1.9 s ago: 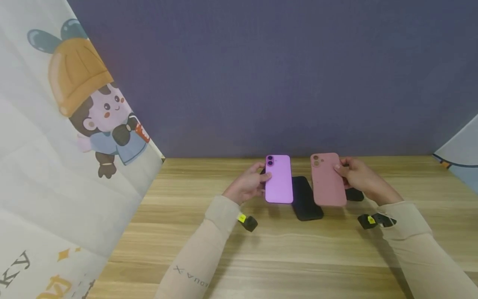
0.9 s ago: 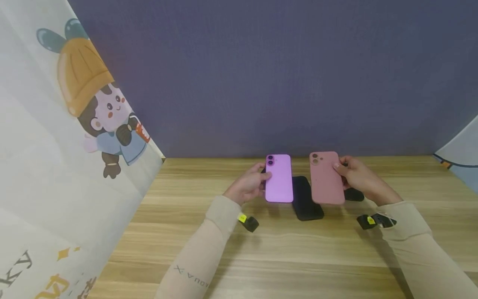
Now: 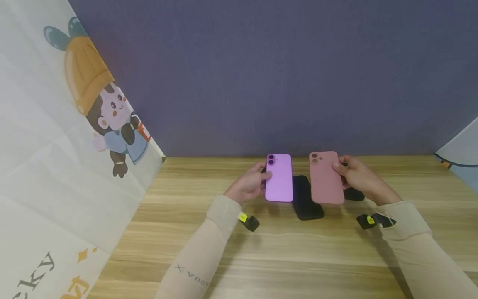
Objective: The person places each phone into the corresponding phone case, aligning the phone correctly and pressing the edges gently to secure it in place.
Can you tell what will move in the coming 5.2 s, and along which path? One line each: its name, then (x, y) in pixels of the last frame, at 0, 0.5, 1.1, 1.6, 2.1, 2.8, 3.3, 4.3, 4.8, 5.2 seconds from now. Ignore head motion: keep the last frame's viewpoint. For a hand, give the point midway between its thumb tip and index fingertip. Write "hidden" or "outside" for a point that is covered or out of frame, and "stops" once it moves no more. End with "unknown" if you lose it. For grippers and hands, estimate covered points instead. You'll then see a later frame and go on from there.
purple phone: (279, 178) (280, 178) (283, 176) (283, 176) (284, 176) (285, 176) (286, 175) (289, 175) stops
pink phone case: (326, 177) (326, 178) (325, 174) (324, 174) (323, 173) (321, 174) (320, 174) stops
right hand: (337, 164) (337, 164) (335, 160) (334, 161) (333, 159) (331, 159) (330, 160) stops

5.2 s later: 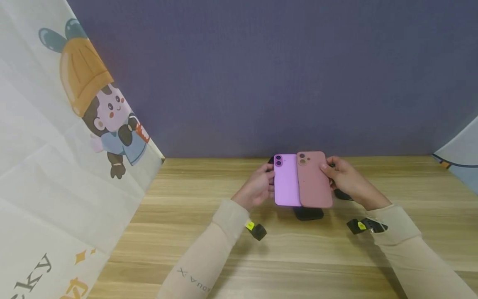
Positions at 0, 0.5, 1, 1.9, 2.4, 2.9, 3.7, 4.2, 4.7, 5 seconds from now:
pink phone case: (314, 179) (314, 180) (312, 180) (310, 182) (309, 183) (308, 183) (307, 184) stops
right hand: (325, 166) (324, 166) (322, 167) (320, 168) (319, 170) (317, 170) (315, 172) (314, 173) stops

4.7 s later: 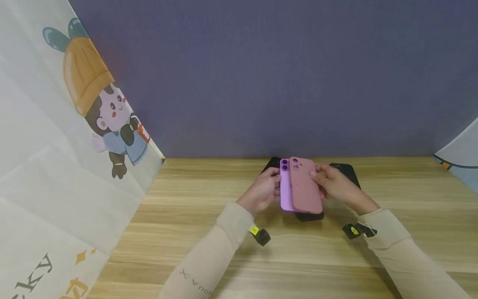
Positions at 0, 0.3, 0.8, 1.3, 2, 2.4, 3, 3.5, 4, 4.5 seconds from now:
purple phone: (294, 185) (294, 185) (296, 183) (296, 183) (298, 175) (297, 181) (294, 193) (294, 197) (295, 194) (296, 194)
pink phone case: (305, 185) (305, 185) (306, 183) (305, 182) (306, 174) (305, 180) (302, 193) stops
left hand: (286, 174) (286, 174) (289, 171) (288, 171) (290, 165) (289, 170) (287, 181) stops
right hand: (314, 175) (315, 175) (315, 172) (315, 172) (315, 164) (315, 169) (313, 181) (311, 186) (312, 183) (310, 182)

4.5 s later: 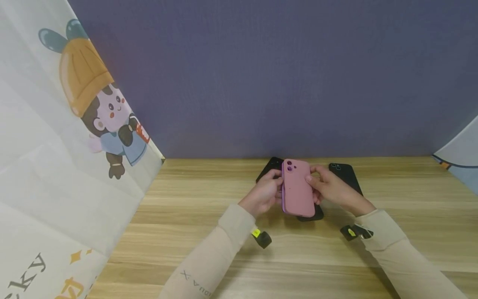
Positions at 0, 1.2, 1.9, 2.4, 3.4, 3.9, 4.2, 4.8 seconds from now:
purple phone: (296, 188) (295, 190) (296, 190) (296, 191) (299, 195) (300, 196) (300, 197) (302, 203)
pink phone case: (299, 188) (297, 190) (298, 190) (296, 191) (299, 195) (300, 196) (300, 197) (302, 203)
left hand: (288, 177) (287, 178) (288, 178) (291, 179) (294, 184) (296, 186) (297, 187) (301, 190)

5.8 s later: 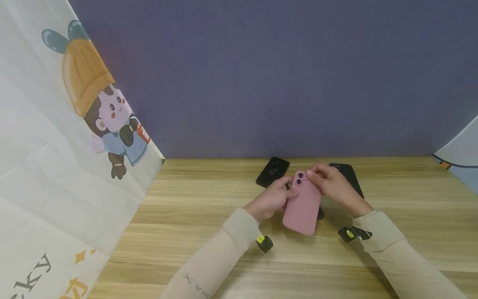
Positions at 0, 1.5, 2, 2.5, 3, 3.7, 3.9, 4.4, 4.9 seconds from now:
purple phone: (302, 202) (303, 203) (304, 204) (304, 205) (304, 202) (289, 180) (290, 180) (294, 175) (297, 173)
pink phone case: (302, 202) (303, 203) (304, 204) (304, 205) (304, 202) (289, 180) (290, 180) (294, 175) (297, 173)
left hand: (303, 191) (304, 193) (305, 193) (305, 194) (302, 190) (283, 171) (283, 171) (292, 177) (295, 196)
right hand: (311, 175) (310, 178) (311, 179) (310, 179) (311, 174) (303, 188) (302, 189) (307, 183) (310, 180)

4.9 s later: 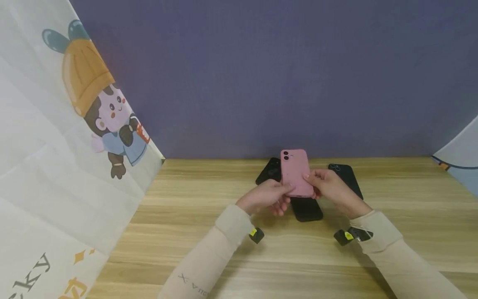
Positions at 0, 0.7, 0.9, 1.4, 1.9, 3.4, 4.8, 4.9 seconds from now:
purple phone: (297, 174) (297, 173) (297, 173) (297, 173) (297, 173) (294, 168) (284, 184) (286, 185)
pink phone case: (297, 174) (297, 173) (297, 173) (297, 173) (297, 173) (294, 168) (284, 184) (286, 185)
left hand: (294, 196) (294, 195) (294, 195) (295, 196) (295, 195) (294, 189) (271, 166) (272, 166)
right hand: (309, 181) (309, 181) (310, 181) (309, 181) (309, 182) (303, 179) (296, 195) (296, 195)

